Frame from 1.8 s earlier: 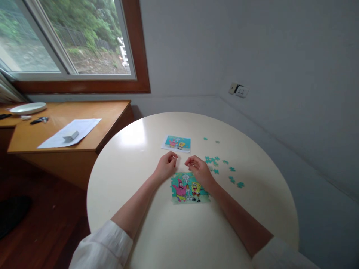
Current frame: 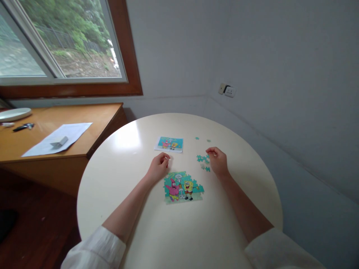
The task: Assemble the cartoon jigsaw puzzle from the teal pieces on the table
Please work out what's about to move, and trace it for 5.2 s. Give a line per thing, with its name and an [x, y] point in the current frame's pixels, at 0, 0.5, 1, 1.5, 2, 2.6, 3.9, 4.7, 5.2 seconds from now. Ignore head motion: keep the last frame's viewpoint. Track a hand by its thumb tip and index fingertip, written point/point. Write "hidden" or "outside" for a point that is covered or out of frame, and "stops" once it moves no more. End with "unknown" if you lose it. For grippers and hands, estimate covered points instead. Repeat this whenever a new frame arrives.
teal jigsaw piece: [207, 162] [207, 162] [207, 162] [208, 161] [207, 160] [204, 156] [207, 148] stops
right hand: [209, 152]/[207, 152] [212, 154]/[207, 153] [206, 162]/[206, 160] [206, 164]/[206, 161] [206, 164]/[206, 159] [204, 155]/[206, 156] [207, 149]/[206, 146] stops

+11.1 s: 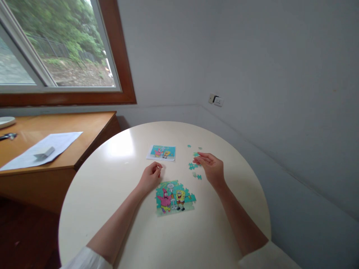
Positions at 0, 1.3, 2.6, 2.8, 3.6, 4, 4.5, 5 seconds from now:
teal jigsaw piece: [196, 155] [195, 155] [195, 156] [195, 156] [195, 157] [192, 158] [184, 167] [182, 172]
right hand: [196, 157]/[197, 154] [196, 157]/[197, 155] [194, 159]/[198, 157] [193, 160]/[198, 157] [192, 161]/[197, 161] [191, 162]/[196, 162] [184, 169]/[185, 164] [182, 172]/[180, 169]

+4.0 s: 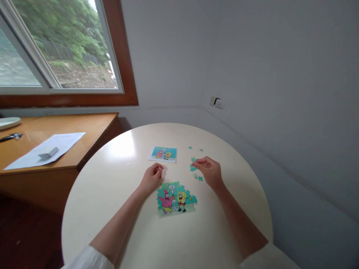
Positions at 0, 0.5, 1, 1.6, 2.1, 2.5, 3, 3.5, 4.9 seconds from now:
teal jigsaw piece: [194, 160] [186, 168] [183, 174] [183, 175] stops
right hand: [193, 163]/[197, 163] [185, 171]/[186, 166] [183, 173]/[181, 171] [182, 172]/[181, 172] [181, 173]/[181, 174] [182, 174]/[181, 174] [181, 175]/[181, 175] [181, 175]/[180, 175] [181, 177]/[179, 174]

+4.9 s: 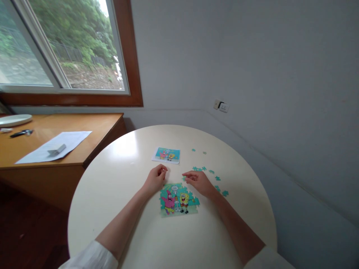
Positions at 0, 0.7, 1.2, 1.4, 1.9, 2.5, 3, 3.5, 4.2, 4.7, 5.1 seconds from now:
right hand: [184, 179]/[181, 176] [183, 180]/[182, 181] stops

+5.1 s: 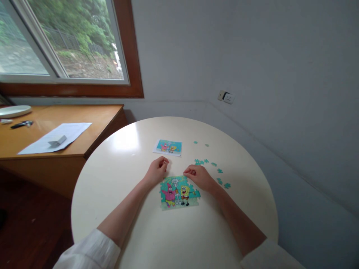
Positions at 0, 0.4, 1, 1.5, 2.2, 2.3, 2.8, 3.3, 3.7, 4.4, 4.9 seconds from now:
left hand: [167, 165]/[168, 164] [167, 165]/[168, 164] [167, 164]/[168, 165] [167, 164]/[168, 165] [168, 165]/[168, 165] [169, 165]/[169, 166] [171, 167]/[170, 168] [169, 166]/[170, 168] [169, 167]/[170, 168] [177, 172]/[178, 168] [179, 174]/[180, 172]

